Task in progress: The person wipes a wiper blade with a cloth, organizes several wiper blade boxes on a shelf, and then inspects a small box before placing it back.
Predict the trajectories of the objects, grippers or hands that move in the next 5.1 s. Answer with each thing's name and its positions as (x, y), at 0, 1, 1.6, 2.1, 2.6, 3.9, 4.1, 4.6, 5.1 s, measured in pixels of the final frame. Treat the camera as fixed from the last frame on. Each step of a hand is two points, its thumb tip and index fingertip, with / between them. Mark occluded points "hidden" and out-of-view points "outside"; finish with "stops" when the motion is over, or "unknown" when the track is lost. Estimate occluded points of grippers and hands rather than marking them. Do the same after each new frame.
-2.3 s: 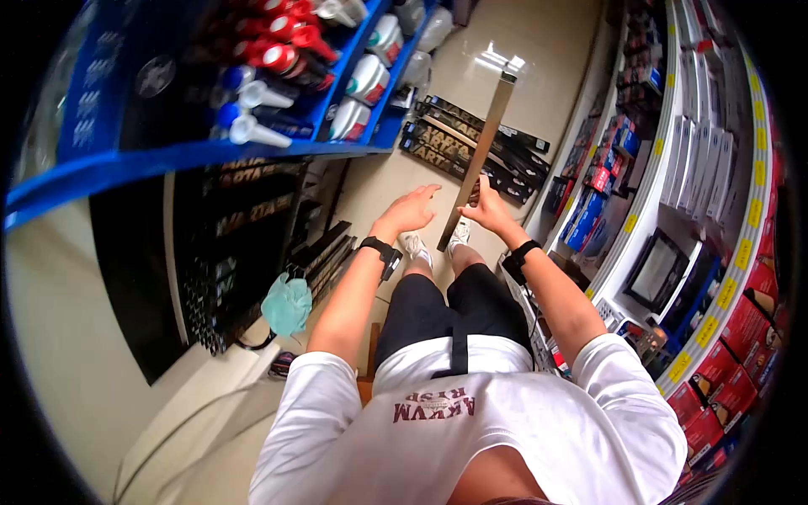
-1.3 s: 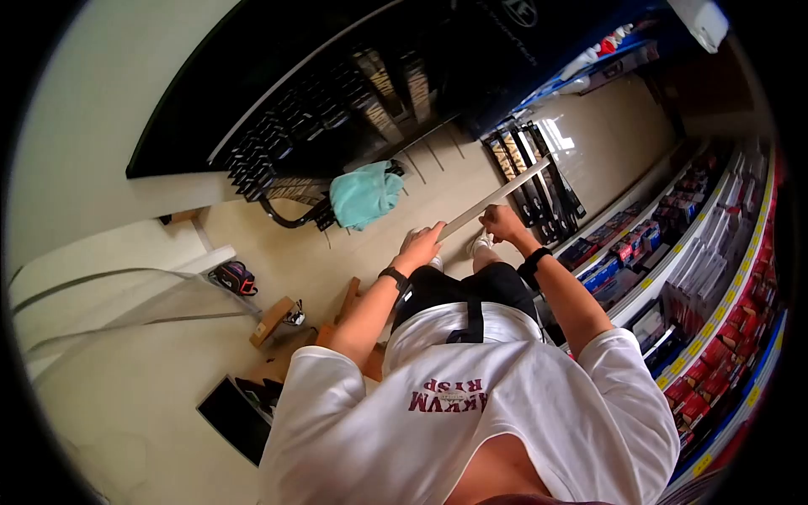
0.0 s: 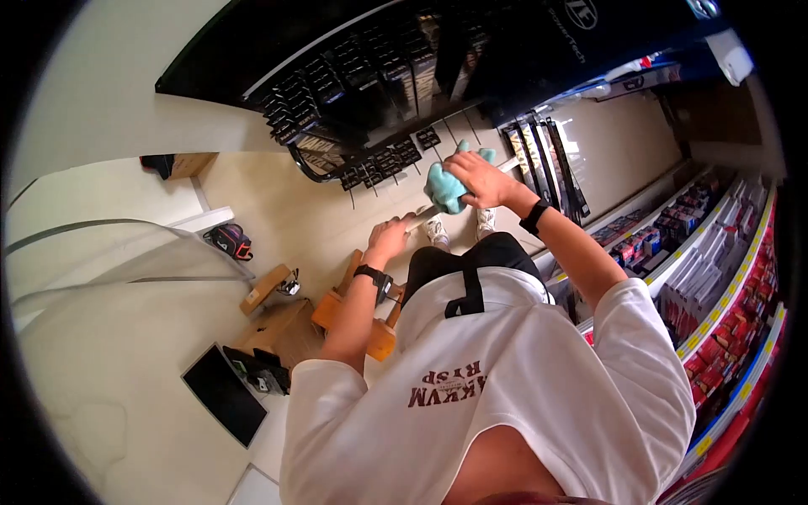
long black VARTA wiper blade box: (462, 192) (529, 201) (527, 202) (534, 190) (547, 194) (536, 202) (530, 191) (523, 173) (511, 146)
teal cleaning cloth: (448, 184) (519, 207) (593, 199) (577, 191) (514, 199) (589, 197) (572, 195) (529, 197) (527, 183)
left hand: (407, 231)/(413, 212) (454, 228)/(470, 205) (446, 233)/(457, 205) (473, 227)/(458, 202) (474, 216)/(481, 194) (464, 212)/(490, 184) (478, 188)/(501, 171) (506, 170)/(521, 160) (496, 184)/(516, 173)
right hand: (463, 195)/(444, 165) (521, 210)/(514, 198) (595, 204)/(590, 190) (581, 204)/(574, 188) (521, 218)/(508, 186) (592, 208)/(585, 192) (576, 207)/(564, 193) (548, 209)/(521, 184) (541, 194)/(522, 162)

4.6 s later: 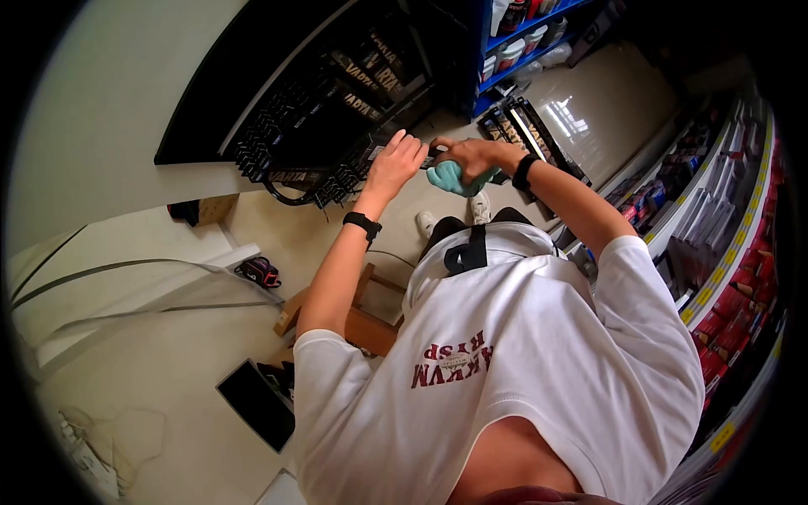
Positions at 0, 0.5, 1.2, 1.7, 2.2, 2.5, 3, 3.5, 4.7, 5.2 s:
long black VARTA wiper blade box: (432, 154) (416, 134) (408, 134) (419, 161) (417, 177) (417, 174) (415, 177) (399, 170) (370, 228) (344, 251)
teal cleaning cloth: (454, 175) (451, 163) (436, 161) (473, 133) (437, 167) (448, 170) (490, 149) (477, 148) (435, 182) (367, 162)
left hand: (412, 157)/(423, 143) (407, 172)/(419, 156) (418, 178)/(409, 155) (408, 181)/(400, 164) (409, 187)/(409, 175) (409, 187)/(412, 170) (403, 195)/(404, 169) (390, 180)/(391, 160) (358, 230)/(360, 215) (332, 259)/(331, 245)
right hand: (469, 181)/(438, 165) (459, 169)/(435, 145) (441, 164)/(415, 139) (476, 143)/(465, 114) (445, 182)/(414, 162) (449, 168)/(425, 161) (495, 146)/(476, 133) (488, 160)/(463, 129) (441, 189)/(414, 172) (374, 169)/(356, 144)

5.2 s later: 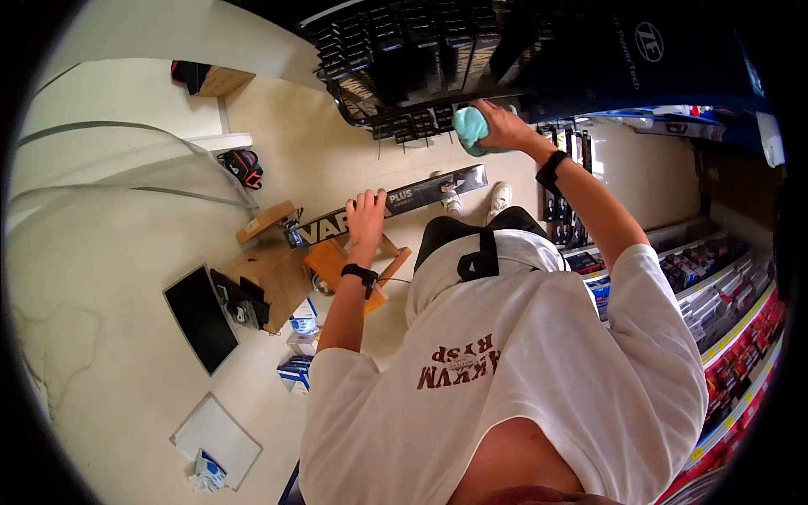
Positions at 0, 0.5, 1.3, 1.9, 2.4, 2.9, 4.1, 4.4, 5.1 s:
long black VARTA wiper blade box: (391, 202) (374, 208) (388, 200) (447, 177) (513, 161) (578, 145) (592, 115) (578, 96) (517, 80)
teal cleaning cloth: (473, 129) (422, 116) stops
left hand: (373, 205)/(380, 190) (363, 210)/(365, 196) (384, 200)/(389, 186) (439, 177)/(449, 161) (508, 193)/(527, 188) (536, 185)/(546, 174) (521, 97)/(527, 89) (516, 87)/(518, 77) (488, 97)/(490, 90)
right hand: (478, 141)/(472, 104) (441, 125)/(422, 100) (442, 131)/(428, 115) (475, 199)/(461, 153) (536, 185)/(533, 153) (558, 175)/(563, 149) (636, 144)/(648, 126) (619, 112)/(633, 99) (570, 57)/(594, 57)

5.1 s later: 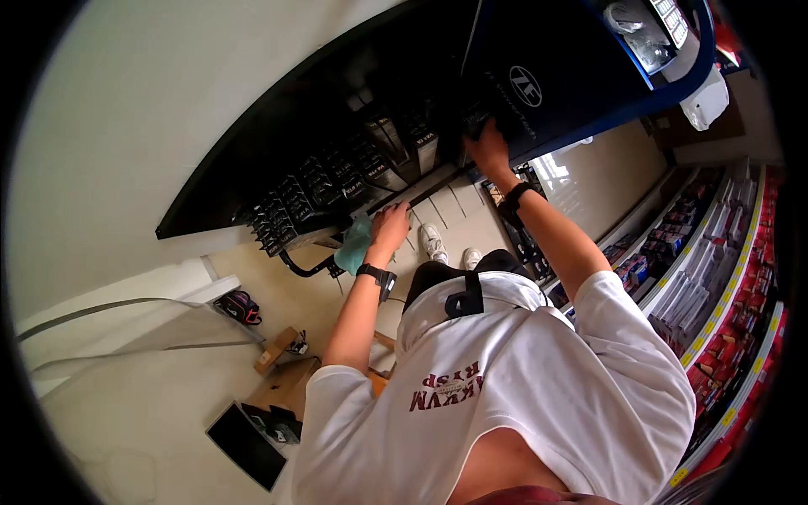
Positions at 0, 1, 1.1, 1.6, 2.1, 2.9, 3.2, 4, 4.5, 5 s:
long black VARTA wiper blade box: (504, 218) (504, 218) (504, 218) (504, 218) (504, 218) (504, 218) (504, 218) (504, 218) (505, 224) (515, 230)
left hand: (405, 213)/(405, 204) (400, 226)/(401, 222) (401, 226)/(402, 223) (424, 225)/(423, 222) (465, 241)/(464, 238) (527, 228)/(526, 227) (515, 220)/(514, 220) (494, 190)/(495, 189) (496, 183)/(499, 172) (513, 186)/(510, 184)
right hand: (464, 135)/(487, 118) (450, 116)/(460, 101) (455, 116)/(459, 103) (473, 150)/(483, 146) (550, 231)/(553, 231) (560, 287)/(559, 286) (550, 286)/(548, 286) (532, 274)/(531, 275) (530, 257)/(537, 256) (532, 277)/(536, 273)

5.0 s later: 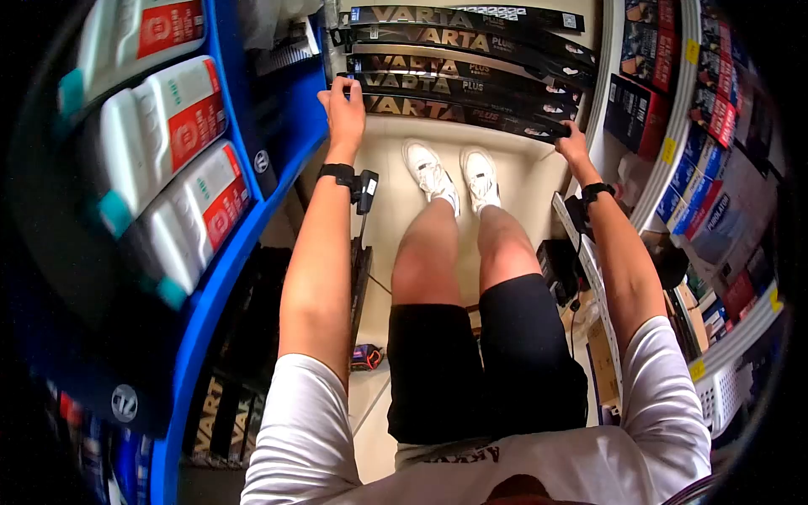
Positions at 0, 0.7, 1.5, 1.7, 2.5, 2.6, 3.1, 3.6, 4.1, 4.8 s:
teal cleaning cloth: (308, 421) (308, 421) (308, 421) (308, 421) (308, 421) (308, 421) (310, 421) (327, 443) (386, 469) outside
long black VARTA wiper blade box: (457, 114) (455, 209) (382, 472) (374, 455) (364, 443) (362, 422) (408, 413) (379, 414) (398, 427) (423, 473)
left hand: (358, 82)/(353, 82) (303, 398)/(273, 394) (397, 500)/outside (383, 484)/outside (398, 447)/(382, 433) (397, 440)/(381, 431) (421, 432)/(407, 426) (406, 435)/(394, 427) (386, 436)/(380, 429) (369, 481)/(361, 482)
right hand: (557, 141)/(560, 121) (558, 231)/(559, 163) (405, 465)/(389, 464) (390, 474)/(373, 474) (331, 473)/(321, 455) (341, 430)/(339, 411) (330, 425)/(298, 432) (343, 451)/(309, 452) (409, 474)/(362, 478) outside

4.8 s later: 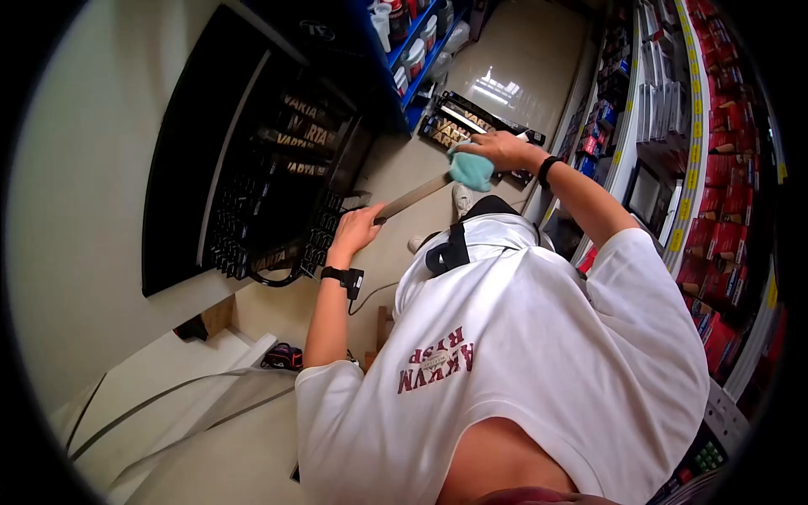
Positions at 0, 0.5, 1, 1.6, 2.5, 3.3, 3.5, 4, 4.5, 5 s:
teal cleaning cloth: (471, 168) (492, 132) (456, 124) (434, 125) (507, 125) (507, 139) (474, 139) (484, 132) (494, 114) (506, 106)
long black VARTA wiper blade box: (444, 181) (467, 143) (469, 134) (472, 132) (472, 135) (478, 123) (468, 116) (469, 112) (487, 93) (465, 111)
left hand: (378, 223)/(383, 204) (401, 182)/(401, 162) (417, 148)/(421, 122) (411, 164)/(403, 148) (406, 156)/(406, 131) (424, 119)/(432, 109) (447, 111)/(452, 106) (461, 124)/(464, 124) (454, 131)/(460, 114) (458, 133)/(454, 116)
right hand: (484, 162)/(457, 146) (513, 138)/(488, 108) (476, 145)/(457, 103) (454, 145)/(427, 99) (520, 127)/(502, 103) (516, 135)/(502, 132) (487, 132)/(470, 127) (498, 131)/(485, 122) (501, 114)/(496, 104) (510, 122)/(506, 90)

